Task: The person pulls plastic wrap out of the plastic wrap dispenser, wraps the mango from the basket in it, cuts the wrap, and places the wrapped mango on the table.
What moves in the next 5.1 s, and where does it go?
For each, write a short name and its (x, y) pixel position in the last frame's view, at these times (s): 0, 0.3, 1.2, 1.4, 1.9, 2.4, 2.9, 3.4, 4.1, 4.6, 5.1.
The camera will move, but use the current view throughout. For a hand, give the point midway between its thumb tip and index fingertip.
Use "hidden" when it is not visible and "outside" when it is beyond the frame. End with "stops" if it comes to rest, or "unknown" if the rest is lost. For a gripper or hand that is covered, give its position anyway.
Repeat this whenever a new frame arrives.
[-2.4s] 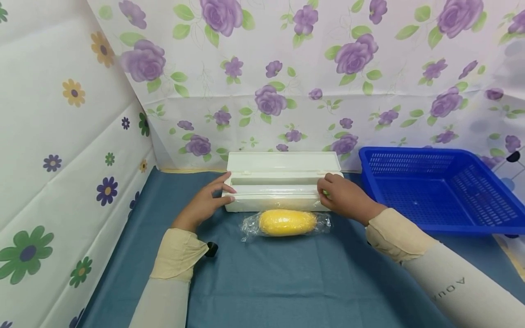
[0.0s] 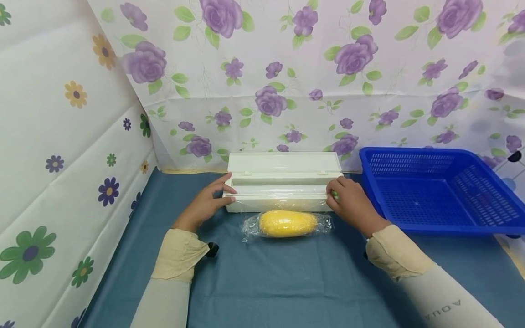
green sliding cutter: (335, 193) (336, 193) (338, 193) (339, 193) (340, 193) (340, 193) (341, 193) (342, 192) stops
right hand: (324, 193) (326, 193) (327, 192) (327, 193) (328, 193) (330, 193) (331, 193) (331, 193) (336, 193) (336, 193) (339, 188)

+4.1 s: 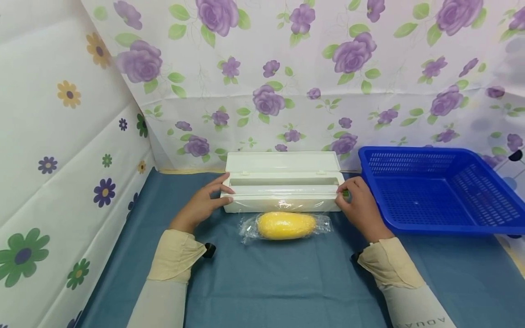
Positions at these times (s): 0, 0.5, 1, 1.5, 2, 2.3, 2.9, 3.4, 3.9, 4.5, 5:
yellow mango: (286, 226) (286, 226) (286, 226) (286, 226) (286, 230) (286, 229) (286, 229) (286, 230) (285, 227) (283, 220) (283, 216)
right hand: (335, 193) (335, 193) (338, 188) (324, 191) (287, 234) (287, 235) (288, 231) (287, 230) (288, 227) (288, 219) (288, 215)

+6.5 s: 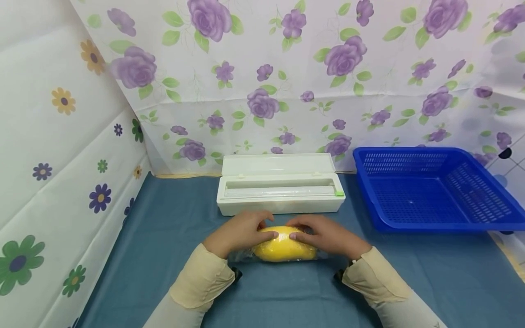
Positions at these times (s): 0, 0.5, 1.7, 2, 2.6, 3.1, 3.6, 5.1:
yellow mango: (284, 244) (282, 239) (282, 228) (281, 227) (282, 230) (281, 228) (284, 227) (294, 226)
sheet of clear plastic wrap: (283, 244) (281, 238) (281, 228) (280, 227) (282, 230) (281, 228) (284, 227) (293, 226)
left hand: (273, 226) (271, 222) (281, 222) (278, 224) (278, 230) (282, 226) (283, 225) (291, 225)
right hand: (283, 230) (277, 234) (282, 224) (284, 223) (287, 223) (285, 219) (278, 217) (304, 201)

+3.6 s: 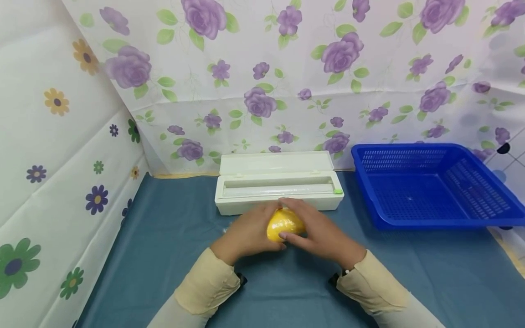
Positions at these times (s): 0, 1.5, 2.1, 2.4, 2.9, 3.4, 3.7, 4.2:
yellow mango: (282, 226) (293, 225) (290, 225) (285, 224) (286, 227) (288, 232) (289, 225) (288, 219)
left hand: (281, 224) (290, 224) (287, 224) (282, 223) (281, 227) (287, 231) (290, 218) (281, 204)
right hand: (277, 216) (302, 200) (293, 200) (288, 202) (287, 216) (286, 216) (289, 212) (292, 206)

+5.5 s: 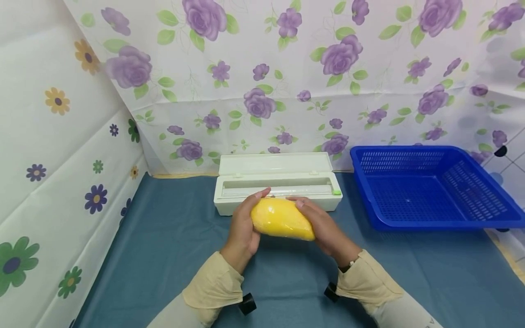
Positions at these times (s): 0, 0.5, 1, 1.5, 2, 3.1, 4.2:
yellow mango: (282, 219) (281, 221) (281, 220) (288, 213) (291, 214) (283, 224) (281, 230)
sheet of clear plastic wrap: (282, 219) (281, 221) (281, 220) (288, 213) (291, 214) (283, 224) (281, 230)
left hand: (263, 192) (262, 196) (259, 191) (273, 191) (281, 213) (273, 223) (272, 229)
right hand: (287, 199) (287, 200) (288, 199) (298, 191) (296, 194) (284, 221) (283, 227)

